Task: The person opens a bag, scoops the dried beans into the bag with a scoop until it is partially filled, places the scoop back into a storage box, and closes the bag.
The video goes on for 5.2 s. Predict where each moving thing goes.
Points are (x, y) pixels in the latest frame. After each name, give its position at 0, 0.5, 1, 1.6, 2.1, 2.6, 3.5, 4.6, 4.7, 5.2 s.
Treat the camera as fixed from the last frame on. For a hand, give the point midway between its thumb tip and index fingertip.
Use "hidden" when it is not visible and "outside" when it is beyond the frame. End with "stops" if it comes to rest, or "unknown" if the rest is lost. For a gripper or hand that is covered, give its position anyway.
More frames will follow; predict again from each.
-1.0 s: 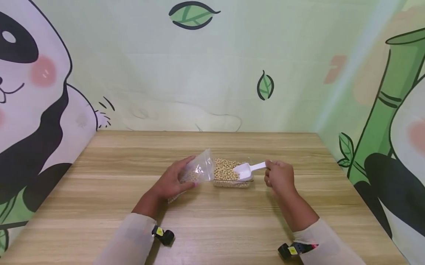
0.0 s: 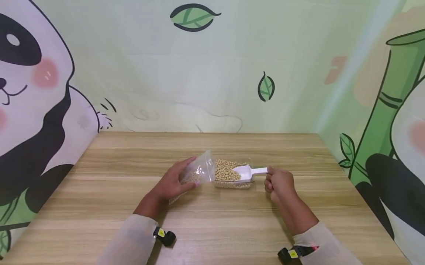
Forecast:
white plastic scoop: (249, 172) (248, 172) (246, 172) (247, 172) (251, 168) (250, 165) (235, 167) (232, 167) (233, 166) (250, 158)
right hand: (262, 165) (262, 166) (261, 167) (262, 167) (267, 165) (268, 162) (255, 165) (246, 165) (249, 164) (263, 159)

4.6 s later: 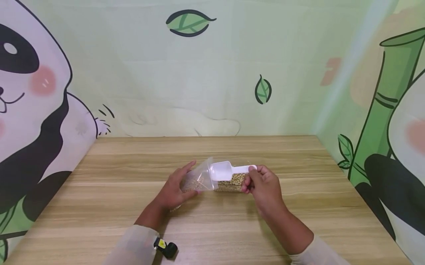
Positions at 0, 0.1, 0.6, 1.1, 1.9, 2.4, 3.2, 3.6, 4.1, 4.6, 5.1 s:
white plastic scoop: (230, 170) (232, 169) (248, 160) (253, 165) (249, 172) (248, 174) (244, 175) (244, 175) (247, 174) stops
right hand: (244, 168) (247, 167) (261, 161) (260, 163) (255, 167) (259, 167) (258, 170) (258, 170) (260, 169) (261, 169) (264, 168)

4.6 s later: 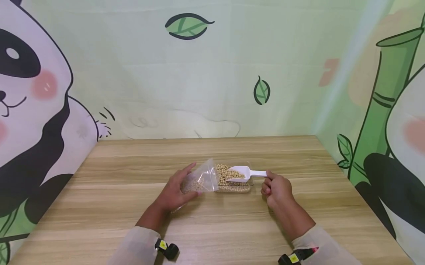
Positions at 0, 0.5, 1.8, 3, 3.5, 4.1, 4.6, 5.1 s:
white plastic scoop: (247, 174) (249, 172) (235, 173) (230, 172) (244, 164) (251, 168) (249, 170) (248, 173)
right hand: (261, 170) (264, 169) (253, 170) (245, 169) (259, 163) (261, 164) (255, 166) (256, 168)

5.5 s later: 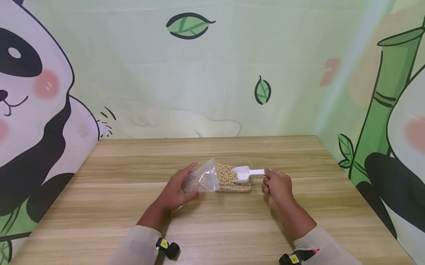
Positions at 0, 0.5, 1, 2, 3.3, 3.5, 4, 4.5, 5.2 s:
white plastic scoop: (247, 174) (244, 173) (244, 174) (244, 171) (232, 172) (232, 172) (231, 172) (234, 170) (248, 167)
right hand: (259, 168) (257, 169) (258, 169) (259, 168) (251, 170) (249, 170) (244, 169) (249, 168) (258, 164)

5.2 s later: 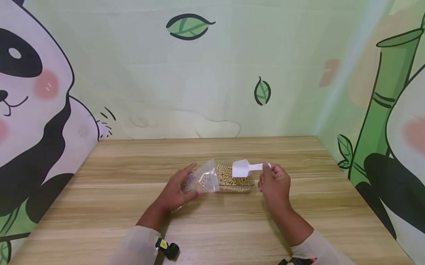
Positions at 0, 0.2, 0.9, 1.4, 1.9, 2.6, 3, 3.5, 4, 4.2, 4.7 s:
clear plastic zip bag: (201, 180) (200, 180) (201, 180) (201, 180) (200, 180) (192, 176) (196, 177) stops
white plastic scoop: (248, 168) (249, 168) (247, 174) (245, 175) (242, 176) (241, 176) (241, 176) (244, 175) (248, 173) (248, 172) (246, 167)
left hand: (198, 174) (198, 174) (198, 174) (198, 174) (197, 173) (194, 165) (195, 168) (197, 169) stops

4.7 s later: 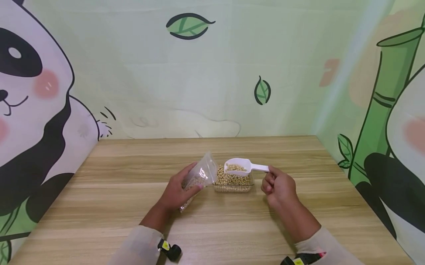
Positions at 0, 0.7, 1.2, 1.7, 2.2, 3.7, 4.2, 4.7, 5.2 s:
white plastic scoop: (246, 167) (242, 164) (234, 166) (230, 168) (234, 166) (248, 171) (248, 172) (246, 174) (242, 174)
right hand: (263, 165) (260, 163) (251, 166) (243, 168) (249, 165) (254, 166) (256, 168) (257, 170) (253, 172)

